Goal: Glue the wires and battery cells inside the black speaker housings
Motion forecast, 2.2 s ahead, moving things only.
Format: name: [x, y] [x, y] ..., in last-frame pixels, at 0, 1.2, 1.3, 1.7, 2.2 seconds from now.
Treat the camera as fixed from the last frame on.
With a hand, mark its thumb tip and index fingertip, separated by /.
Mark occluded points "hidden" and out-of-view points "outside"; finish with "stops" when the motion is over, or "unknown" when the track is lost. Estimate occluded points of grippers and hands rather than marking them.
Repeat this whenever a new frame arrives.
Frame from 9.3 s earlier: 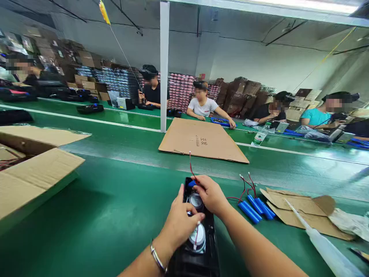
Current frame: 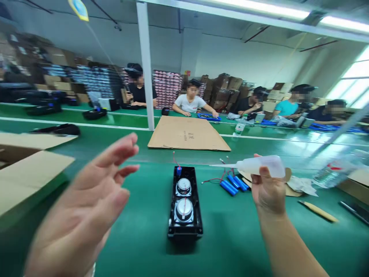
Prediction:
black speaker housing: [184, 202] hidden hidden [176, 123] [176, 123]
translucent glue squeeze bottle: [259, 166] [269, 190] [269, 190] [269, 190] hidden
blue battery cell with wires: [179, 171] hidden hidden [175, 120] [175, 120]
left hand: [140, 176]/[137, 149] [160, 177]/[161, 176] [160, 176]/[161, 175] [157, 177]/[160, 175] [160, 184]/[165, 185]

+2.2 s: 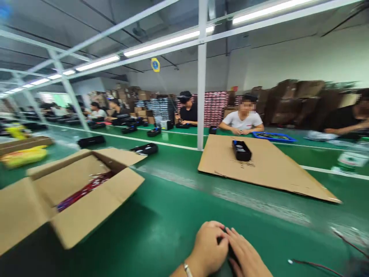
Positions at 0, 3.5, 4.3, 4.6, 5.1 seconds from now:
black speaker housing: [145, 150] [145, 150] [175, 152] [230, 190] outside
left hand: [223, 238]/[230, 242] [177, 183]/[173, 174] [165, 161]/[163, 162] [187, 190]/[185, 186] [208, 231]/[196, 213]

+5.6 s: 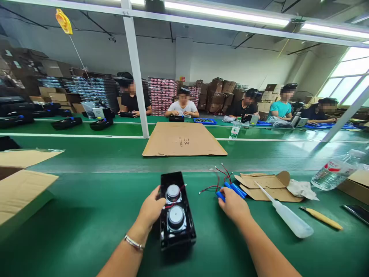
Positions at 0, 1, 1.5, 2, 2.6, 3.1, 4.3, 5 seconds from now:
black speaker housing: [175, 210] [173, 219] [171, 222] [172, 223] [170, 222] [167, 222] stops
translucent glue squeeze bottle: [290, 218] [290, 218] [290, 218] [261, 189] [195, 176] [179, 179] [183, 182] [190, 179]
blue battery cell with wires: [221, 197] [175, 183] [172, 184] [171, 185] [169, 184] [165, 185] stops
left hand: [166, 200]/[166, 185] [168, 205]/[171, 190] [169, 204]/[172, 191] [168, 204]/[169, 194] [168, 205]/[170, 194] [166, 206]/[169, 194] stops
right hand: [221, 197]/[220, 192] [179, 184]/[174, 180] [261, 197]/[271, 196] [255, 194]/[268, 185] [183, 180]/[192, 165] [164, 186]/[170, 169] [166, 190]/[171, 173] [174, 184]/[180, 170]

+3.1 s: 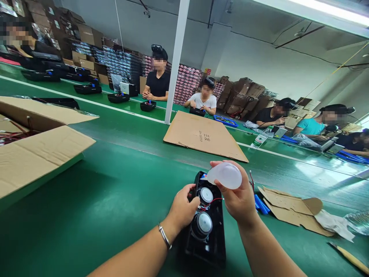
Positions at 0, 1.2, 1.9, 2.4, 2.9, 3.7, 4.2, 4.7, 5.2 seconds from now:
black speaker housing: [205, 217] [203, 216] [201, 216] [201, 216] [200, 215] [196, 212] [197, 194] [204, 159] [202, 112]
translucent glue squeeze bottle: [225, 175] [227, 179] [233, 178] [242, 177] [342, 219] [285, 202] stops
blue battery cell with wires: [203, 177] [202, 178] [201, 178] [202, 179] [204, 179] [208, 179] [201, 160] [201, 136] [202, 115]
left hand: [198, 198]/[199, 186] [194, 199]/[196, 187] [195, 199]/[196, 188] [196, 198]/[196, 188] [195, 186]/[195, 191] [195, 186]/[195, 190] [186, 177]/[185, 178] [186, 182]/[184, 180] [185, 181]/[183, 178]
right hand: [214, 180]/[224, 163] [217, 184]/[225, 168] [225, 181]/[235, 167] [239, 179]/[248, 167] [343, 216]/outside [247, 259]/[245, 237] [215, 223]/[209, 216] [209, 160]/[208, 156] [187, 171]/[181, 158]

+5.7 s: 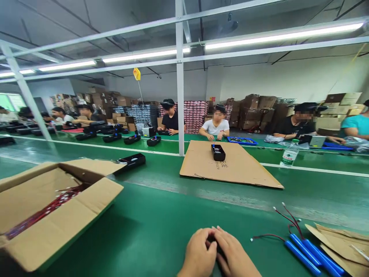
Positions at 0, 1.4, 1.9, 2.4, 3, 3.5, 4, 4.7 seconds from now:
black speaker housing: [130, 162] [130, 162] [146, 158] [153, 162] [213, 231] outside [263, 276] [261, 266]
blue battery cell with wires: hidden hidden hidden hidden hidden hidden [293, 234] [245, 220]
left hand: [213, 244]/[219, 235] [146, 177]/[142, 169] [139, 169]/[135, 167] [151, 167]/[149, 167] [192, 230]/[193, 229] outside [228, 243]/[215, 221] [248, 260]/[235, 236]

